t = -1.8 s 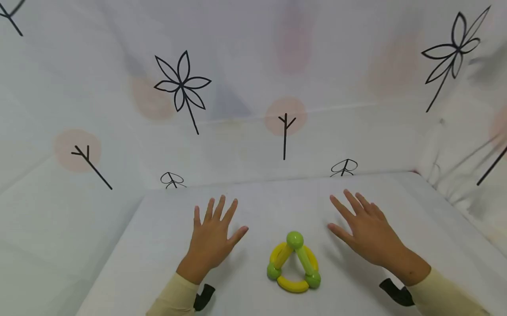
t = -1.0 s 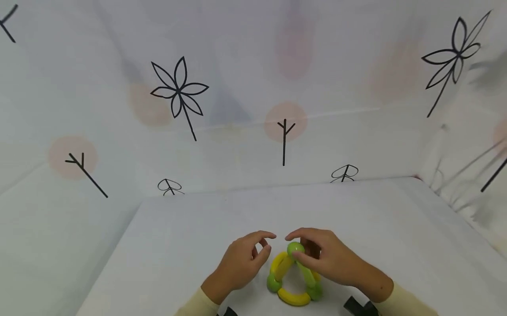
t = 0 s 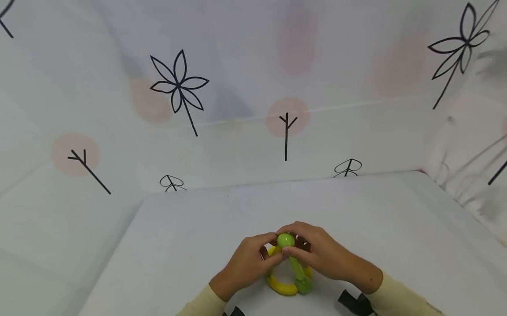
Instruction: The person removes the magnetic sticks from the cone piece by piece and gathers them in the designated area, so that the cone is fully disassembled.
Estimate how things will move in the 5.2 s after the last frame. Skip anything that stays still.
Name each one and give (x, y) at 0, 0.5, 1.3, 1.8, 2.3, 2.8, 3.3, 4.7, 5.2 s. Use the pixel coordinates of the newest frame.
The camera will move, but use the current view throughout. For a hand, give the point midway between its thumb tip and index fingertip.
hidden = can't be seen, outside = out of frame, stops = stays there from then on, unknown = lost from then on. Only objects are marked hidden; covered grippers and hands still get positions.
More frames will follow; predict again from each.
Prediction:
green ball: (286, 241) (287, 241) (290, 233) (313, 216) (317, 223) (316, 224) (320, 226) stops
straight green stick: (296, 267) (296, 267) (296, 267) (296, 267) (296, 267) (296, 267) (291, 257) (311, 247) (310, 253)
straight yellow stick: (276, 252) (275, 251) (277, 247) (279, 246) (278, 245) (278, 246) (275, 246) (245, 236) (243, 247)
left hand: (296, 251) (298, 251) (296, 245) (297, 244) (297, 245) (296, 245) (291, 244) (260, 233) (253, 249)
right hand: (287, 246) (289, 245) (291, 234) (315, 218) (322, 226) (320, 222) (304, 267) (317, 253) (317, 260)

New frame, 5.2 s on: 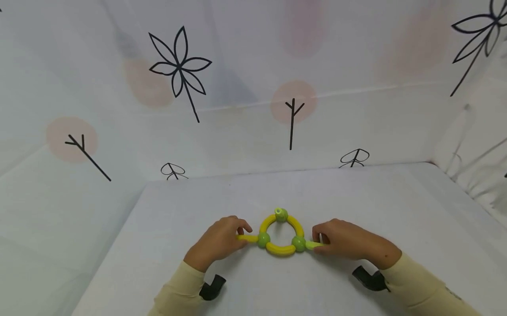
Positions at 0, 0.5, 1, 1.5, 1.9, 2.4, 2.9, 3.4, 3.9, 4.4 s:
straight green stick: (317, 246) (320, 251) (323, 252) (323, 252) (325, 266) (330, 285) stops
straight green stick: (279, 212) (279, 212) (279, 212) (282, 209) (292, 210) (295, 217) (296, 214) stops
straight yellow stick: (246, 238) (245, 241) hidden hidden hidden hidden (227, 252) stops
ring of curved yellow sticks and green balls: (281, 235) (281, 235) (281, 235) (282, 236) (286, 242) (286, 253) stops
left hand: (256, 241) (256, 245) (276, 223) (284, 219) (289, 223) (296, 231) stops
right hand: (322, 253) (322, 254) (299, 217) (286, 214) (298, 215) (302, 216) (304, 214) (303, 212) (304, 209) (304, 208)

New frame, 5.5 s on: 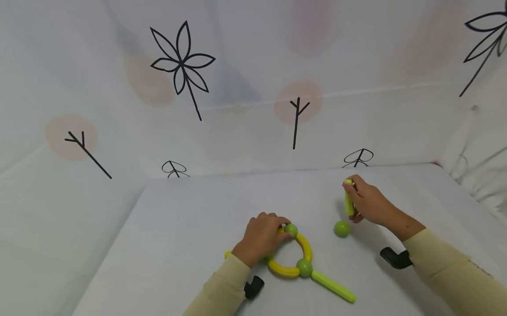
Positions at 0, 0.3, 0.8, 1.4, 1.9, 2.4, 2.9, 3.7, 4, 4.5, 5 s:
straight green stick: (334, 286) (334, 286) (334, 286) (334, 286) (334, 286) (332, 287) (332, 288) (334, 286) (334, 284) (342, 228) (368, 209)
straight green stick: (349, 199) (361, 211) (358, 216) (359, 221) stops
left hand: (299, 232) (299, 231) (298, 231) (302, 227) (313, 264) (315, 270) stops
right hand: (350, 186) (360, 202) (360, 211) (359, 211) (332, 249) (334, 288) (334, 292) (337, 288) (338, 287) (347, 230) (371, 210)

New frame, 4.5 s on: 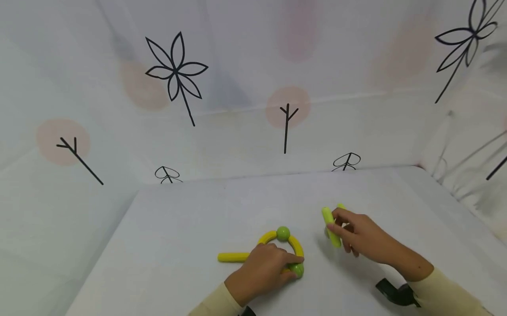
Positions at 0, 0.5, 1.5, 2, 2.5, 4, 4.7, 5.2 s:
straight green stick: (331, 227) (355, 209) (353, 217) stops
straight yellow stick: (234, 257) (234, 257) (234, 257) hidden hidden (271, 218) (278, 222) (283, 233)
ring of curved yellow sticks and green balls: (280, 255) (280, 255) (280, 254) (279, 254) (280, 255) (259, 262) (259, 262) (261, 266)
left hand: (309, 271) (308, 271) (301, 256) (268, 251) (269, 256) (272, 242) (275, 241) (280, 246)
right hand: (335, 229) (359, 209) (354, 206) (305, 221) (292, 236) (286, 277) (288, 258) (289, 241)

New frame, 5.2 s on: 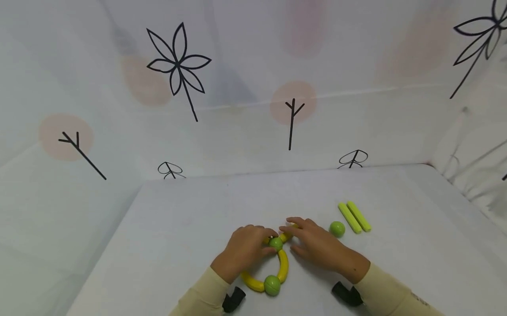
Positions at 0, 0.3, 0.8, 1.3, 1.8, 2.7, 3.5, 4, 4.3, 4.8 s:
straight yellow stick: (288, 235) (290, 237) (293, 246) (294, 244) (307, 222) (369, 211) stops
left hand: (284, 246) (285, 247) (285, 247) (285, 246) (285, 246) (285, 245) (286, 245) (278, 241) (273, 245) (280, 245)
right hand: (293, 241) (296, 244) (301, 252) (300, 249) (310, 223) (373, 206) (373, 205) (344, 210) (318, 224) (293, 246)

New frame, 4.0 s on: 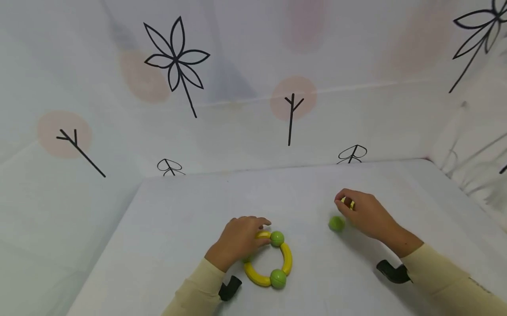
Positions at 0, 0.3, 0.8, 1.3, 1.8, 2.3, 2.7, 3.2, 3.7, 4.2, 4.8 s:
left hand: (278, 236) (273, 241) (280, 241) (287, 243) (288, 243) (287, 243) (285, 240) (278, 237) (275, 235) (271, 240) (267, 245)
right hand: (344, 205) (318, 220) (292, 241) (290, 248) (290, 249) (291, 251) (294, 253) (299, 252) (301, 258) (301, 260) (302, 262)

